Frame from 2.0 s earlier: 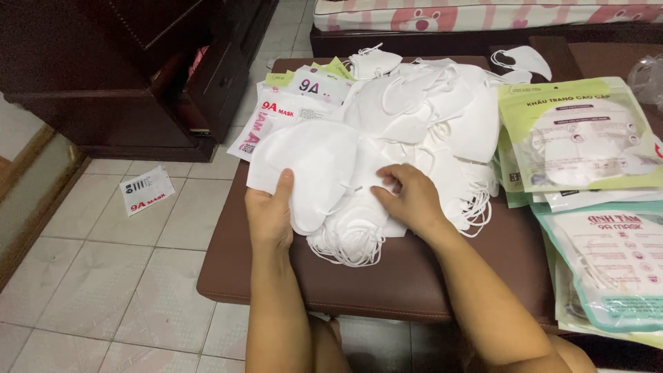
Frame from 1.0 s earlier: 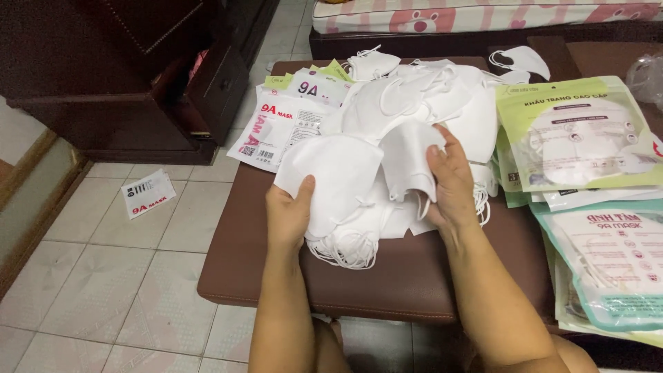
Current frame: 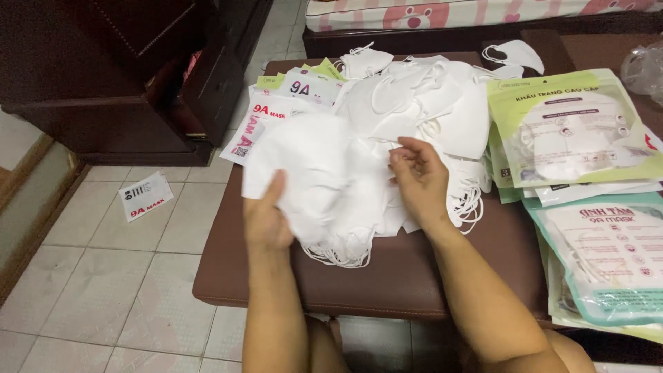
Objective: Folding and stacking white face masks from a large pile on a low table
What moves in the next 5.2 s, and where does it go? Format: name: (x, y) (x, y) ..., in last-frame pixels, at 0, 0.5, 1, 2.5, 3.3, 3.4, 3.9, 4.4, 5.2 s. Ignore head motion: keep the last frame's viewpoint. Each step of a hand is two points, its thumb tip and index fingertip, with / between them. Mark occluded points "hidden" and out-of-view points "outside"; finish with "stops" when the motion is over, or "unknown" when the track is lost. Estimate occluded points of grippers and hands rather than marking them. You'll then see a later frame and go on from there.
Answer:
stack of folded white face masks: (298, 176) (296, 185) (290, 178) (276, 174) (349, 199) (349, 199) (299, 180) (305, 183) (355, 198)
white face mask: hidden (358, 189) (358, 189) (281, 172) hidden hidden hidden hidden hidden
white face mask: hidden hidden hidden (350, 198) (357, 186) (357, 189) (305, 178) hidden hidden
left hand: (283, 166)/(271, 149) (283, 184)/(294, 176) (275, 175)/(277, 164) (252, 163)/(254, 158) (318, 179)/(331, 172) (321, 175)/(338, 172) (273, 166)/(275, 162) (280, 165)/(281, 161) (348, 181)/(341, 178)
right hand: (394, 157)/(401, 141) (375, 186)/(375, 176) (374, 197)/(377, 177) (364, 211)/(366, 190) (376, 177)/(382, 160) (374, 180)/(381, 160) (363, 210)/(368, 183) (371, 200)/(373, 187) (383, 168)/(394, 164)

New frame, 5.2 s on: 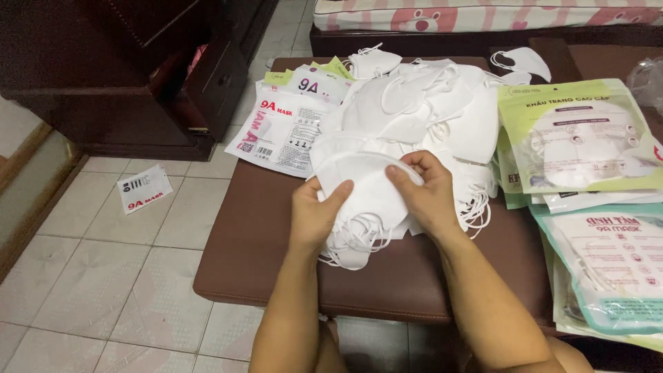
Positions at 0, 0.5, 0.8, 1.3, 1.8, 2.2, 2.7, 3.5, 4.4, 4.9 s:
stack of folded white face masks: (360, 199) (286, 173) (294, 176) (341, 189) (305, 180) (310, 181) (329, 180) (280, 161) (332, 185) (342, 193)
white face mask: (368, 192) (290, 170) hidden hidden hidden hidden hidden hidden hidden hidden
white face mask: hidden (359, 194) (365, 195) (363, 178) (315, 173) hidden hidden hidden hidden hidden
white face mask: hidden hidden hidden hidden (369, 191) (404, 143) (369, 163) (288, 151) hidden hidden
white face mask: hidden hidden hidden hidden hidden hidden hidden (356, 197) (454, 137) (352, 179)
left hand: (354, 181)/(347, 178) (264, 160)/(258, 157) (273, 161)/(265, 158) (324, 167)/(321, 170) (285, 165)/(277, 163) (291, 164)/(280, 162) (315, 163)/(302, 151) (268, 161)/(250, 150) (326, 172)/(315, 161) (314, 159)/(323, 159)
right hand: (389, 169)/(399, 166) (376, 203)/(383, 179) (388, 184)/(391, 177) (406, 161)/(409, 157) (386, 178)/(400, 153) (419, 155)/(425, 154) (379, 170)/(382, 174) (374, 199)/(377, 185) (452, 146)/(454, 148) (392, 173)/(395, 169)

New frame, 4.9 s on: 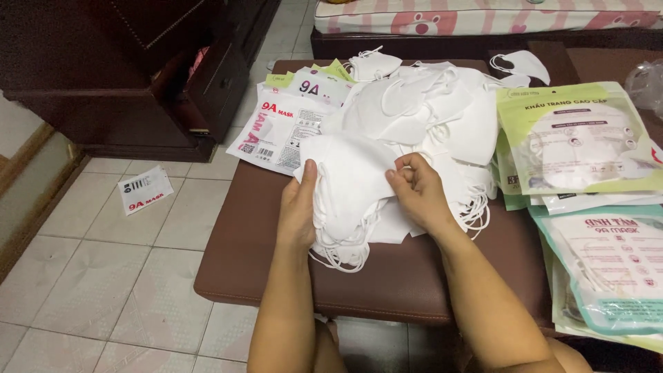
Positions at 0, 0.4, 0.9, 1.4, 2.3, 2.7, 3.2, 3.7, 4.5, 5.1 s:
stack of folded white face masks: (342, 195) (337, 190) (285, 167) (314, 174) (300, 175) (286, 169) (334, 181) (313, 176) (340, 184) (279, 167)
white face mask: (352, 181) (343, 180) (293, 167) hidden hidden hidden hidden hidden hidden hidden
white face mask: hidden hidden (361, 188) (433, 138) (302, 172) hidden hidden hidden hidden hidden
white face mask: hidden hidden hidden hidden hidden (362, 190) (363, 178) (319, 169) hidden hidden
white face mask: hidden hidden hidden hidden hidden hidden hidden (380, 187) (380, 176) (289, 153)
left hand: (315, 161)/(324, 160) (325, 180)/(307, 169) (271, 172)/(207, 153) (306, 172)/(306, 160) (292, 174)/(250, 146) (278, 176)/(279, 163) (334, 177)/(331, 169) (299, 172)/(295, 162) (323, 173)/(324, 169) (261, 161)/(253, 159)
right hand: (392, 175)/(395, 171) (399, 170)/(401, 165) (381, 185)/(386, 166) (486, 142)/(488, 142) (379, 175)/(393, 159) (383, 181)/(386, 172) (400, 163)/(402, 160) (388, 188)/(400, 160) (411, 156)/(413, 157) (373, 197)/(378, 182)

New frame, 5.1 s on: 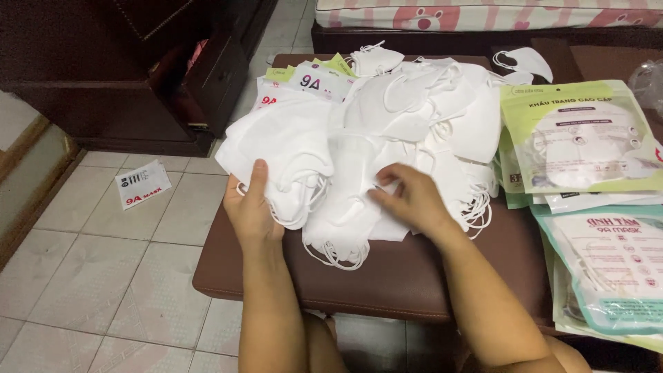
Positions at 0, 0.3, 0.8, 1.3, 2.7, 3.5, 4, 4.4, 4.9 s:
stack of folded white face masks: (280, 161) (269, 159) (268, 161) (332, 179) (329, 171) (338, 177) (297, 174) (316, 186) (347, 188)
white face mask: (352, 186) (352, 186) (356, 184) (369, 164) (331, 166) hidden hidden hidden hidden
white face mask: hidden hidden hidden hidden (435, 141) (343, 173) (299, 172) hidden hidden
left hand: (262, 155)/(254, 152) (248, 159)/(239, 154) (255, 160)/(235, 153) (323, 173)/(330, 163) (309, 168)/(281, 145) (319, 164)/(322, 157) (277, 167)/(224, 139) (285, 170)/(284, 151) (327, 177)/(298, 134)
right hand: (374, 193)/(379, 177) (355, 195)/(362, 179) (379, 167)/(383, 160) (411, 154)/(413, 155) (477, 133)/(479, 132) (373, 191)/(374, 186) (396, 159)/(403, 155) (390, 172)/(396, 166) (400, 156)/(402, 156)

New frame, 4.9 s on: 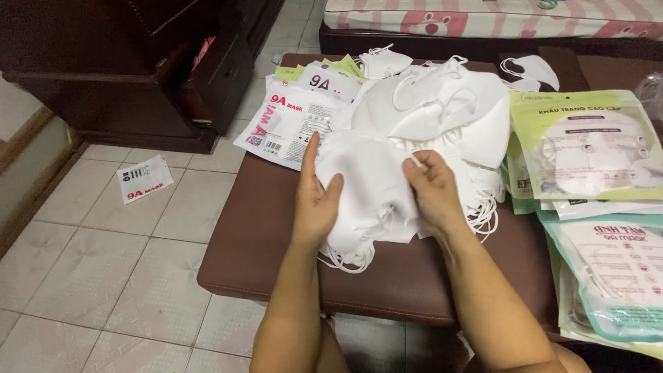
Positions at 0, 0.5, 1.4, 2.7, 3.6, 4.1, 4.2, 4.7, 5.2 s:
stack of folded white face masks: (357, 189) (368, 188) (292, 165) (334, 185) (315, 178) (362, 186) (362, 185) (361, 189) (297, 164)
white face mask: (373, 184) (371, 186) (295, 162) hidden hidden hidden hidden hidden hidden
white face mask: hidden hidden (361, 177) (337, 182) (319, 174) hidden hidden hidden hidden
white face mask: hidden hidden hidden hidden (411, 146) (369, 179) (369, 180) (366, 187) (299, 164)
left hand: (338, 177)/(310, 133) (344, 173)/(324, 163) (280, 156)/(280, 149) (308, 161)/(308, 161) (297, 160)/(298, 156) (339, 163)/(342, 163) (342, 165)/(344, 165) (346, 167)/(345, 167) (271, 156)/(270, 147)
right hand: (409, 158)/(411, 158) (402, 161)/(406, 162) (374, 191)/(380, 166) (397, 165)/(396, 160) (452, 142)/(454, 140) (414, 155)/(416, 153) (411, 156)/(415, 154) (409, 156)/(412, 157) (404, 164)/(408, 161)

